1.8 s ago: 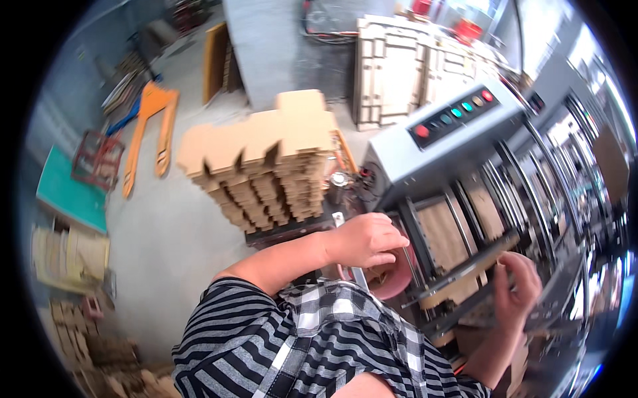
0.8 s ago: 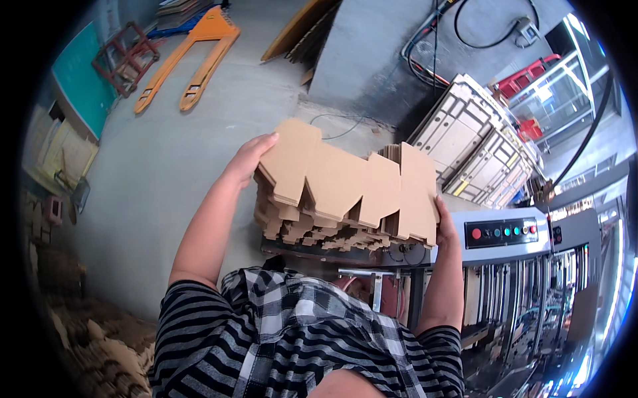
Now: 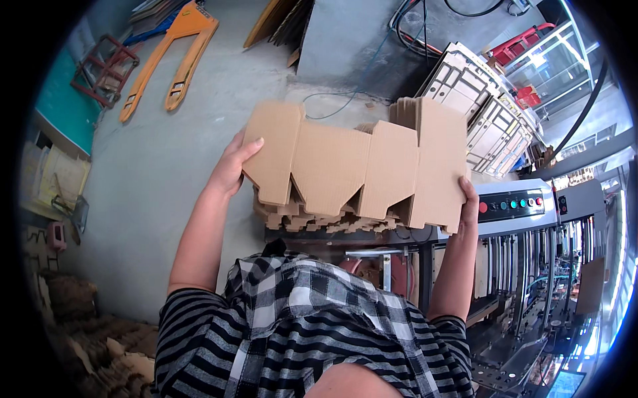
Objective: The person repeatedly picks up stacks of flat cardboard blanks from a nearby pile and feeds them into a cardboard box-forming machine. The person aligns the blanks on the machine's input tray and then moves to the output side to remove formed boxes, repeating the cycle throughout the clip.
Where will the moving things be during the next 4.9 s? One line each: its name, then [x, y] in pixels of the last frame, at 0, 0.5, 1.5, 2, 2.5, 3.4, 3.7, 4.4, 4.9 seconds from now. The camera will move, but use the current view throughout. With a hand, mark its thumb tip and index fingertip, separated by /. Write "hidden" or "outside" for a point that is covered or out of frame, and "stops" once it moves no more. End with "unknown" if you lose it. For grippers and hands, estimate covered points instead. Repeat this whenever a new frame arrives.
stack of brown cardboard blanks: [354, 167] [367, 151] [368, 160] [366, 157] [369, 154] [374, 158] [371, 156] stops
left hand: [260, 139]/[263, 123] [261, 128]/[243, 81] [284, 171]/[261, 95] [283, 167]/[263, 97] [285, 171]/[261, 91] [300, 163]/[298, 93] [301, 164]/[295, 94] [379, 182]/[369, 116] [386, 184]/[368, 130]
right hand: [461, 177]/[445, 169] [468, 187]/[459, 166] [444, 206]/[447, 183] [443, 203]/[446, 184] [441, 202]/[443, 182] [439, 204]/[440, 178] [437, 203]/[439, 175] stops

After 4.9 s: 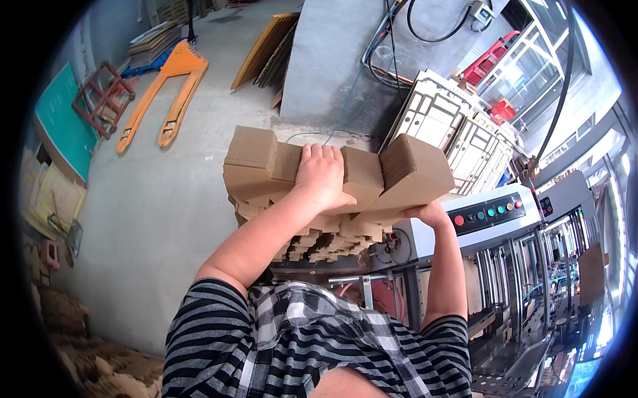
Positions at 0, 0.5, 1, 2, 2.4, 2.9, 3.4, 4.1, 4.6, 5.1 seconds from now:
stack of brown cardboard blanks: [339, 175] [339, 175] [337, 176] [338, 176] [336, 177] [340, 171] [337, 173] [372, 170] [550, 279] outside
left hand: [350, 201]/[330, 154] [356, 196]/[336, 141] [350, 201]/[336, 150] [331, 198]/[325, 157] [331, 201]/[329, 153] [327, 201]/[327, 155] [321, 204]/[327, 154] [335, 180]/[369, 131] [417, 361]/[436, 361] [434, 366]/[460, 368]
right hand: [403, 216]/[404, 190] [403, 216]/[403, 191] [402, 217]/[403, 190] [404, 216]/[405, 192] [468, 193]/[498, 150] [339, 194]/[340, 142] [338, 199]/[329, 149] [366, 180]/[371, 127] [510, 324]/[552, 309] outside

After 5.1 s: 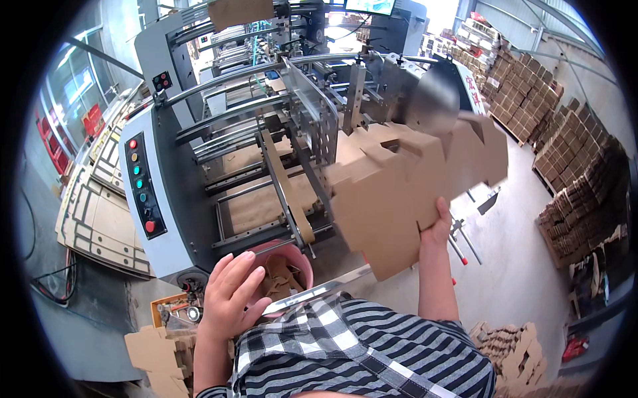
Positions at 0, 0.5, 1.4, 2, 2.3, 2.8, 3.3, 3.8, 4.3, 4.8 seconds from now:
stack of brown cardboard blanks: [414, 179] [406, 155] [391, 151] [385, 149] [377, 142] [367, 138] [371, 140] stops
left hand: [268, 300]/[262, 271] [288, 269]/[288, 232] [292, 275]/[290, 238] [295, 278]/[295, 245] [294, 281]/[294, 249] [292, 282]/[290, 250] [294, 281]/[294, 253] [292, 284]/[290, 258] stops
right hand: [439, 198]/[433, 187] [425, 152]/[421, 153] [406, 142]/[405, 145] [397, 136]/[396, 140] [387, 131]/[387, 135] [373, 128]/[372, 133] [417, 120]/[421, 135] [430, 114]/[428, 124] [437, 123]/[441, 133] [435, 119]/[436, 126]

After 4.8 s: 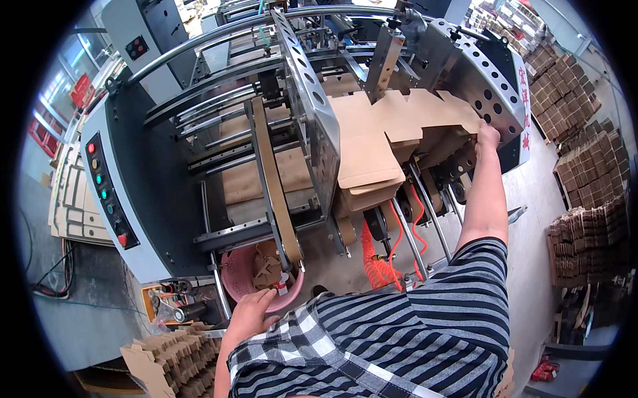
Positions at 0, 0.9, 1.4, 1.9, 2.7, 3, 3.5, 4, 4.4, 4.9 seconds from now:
left hand: [277, 319]/[275, 291] [276, 321]/[275, 294] [277, 319]/[277, 293] [276, 320]/[277, 295] [277, 316]/[279, 300] [278, 312]/[282, 295] [279, 305]/[289, 286] stops
right hand: [479, 117]/[477, 124] [430, 155]/[427, 161] [364, 200]/[370, 204] [359, 199]/[368, 204] [440, 166]/[440, 165] [442, 164]/[442, 162] [438, 163]/[439, 164] [437, 166]/[436, 165] [450, 158]/[451, 156] [447, 153]/[448, 153]

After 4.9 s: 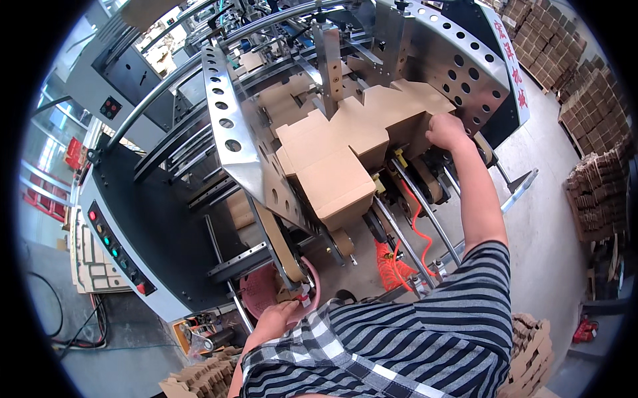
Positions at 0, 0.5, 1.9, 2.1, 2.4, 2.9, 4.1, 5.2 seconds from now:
right hand: [433, 136]/[435, 135] [398, 164]/[398, 161] [437, 137]/[439, 135] [439, 136]/[440, 134] [439, 133]/[441, 133] [379, 228]/[380, 222] [436, 135]/[435, 132] [327, 291]/[319, 273]

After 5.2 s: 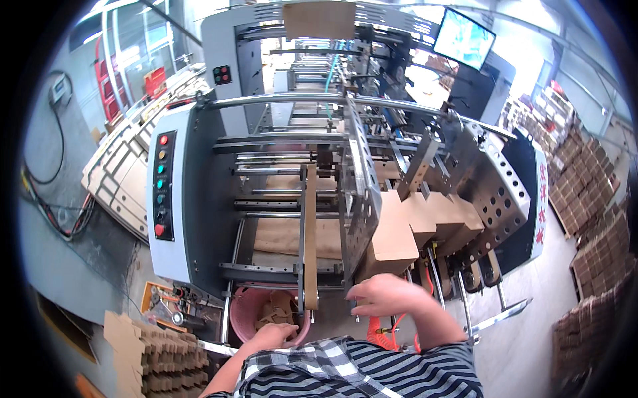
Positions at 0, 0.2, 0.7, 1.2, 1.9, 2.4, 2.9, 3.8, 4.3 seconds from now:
stack of brown cardboard blanks: [126, 353] [126, 353] [126, 353] [126, 353] [126, 387] [126, 383] [132, 379] [126, 377] [104, 372]
left hand: [292, 342]/[298, 329] [282, 341]/[283, 327] [197, 339]/[188, 327] [136, 372]/[121, 364] outside outside outside outside unknown
right hand: [356, 312]/[353, 299] [318, 330]/[315, 317] [310, 355]/[314, 353] [287, 371]/[285, 360] [164, 345]/[156, 325] [150, 331]/[151, 322] [130, 309]/[145, 310] [125, 308]/[132, 307] [122, 308]/[117, 291]

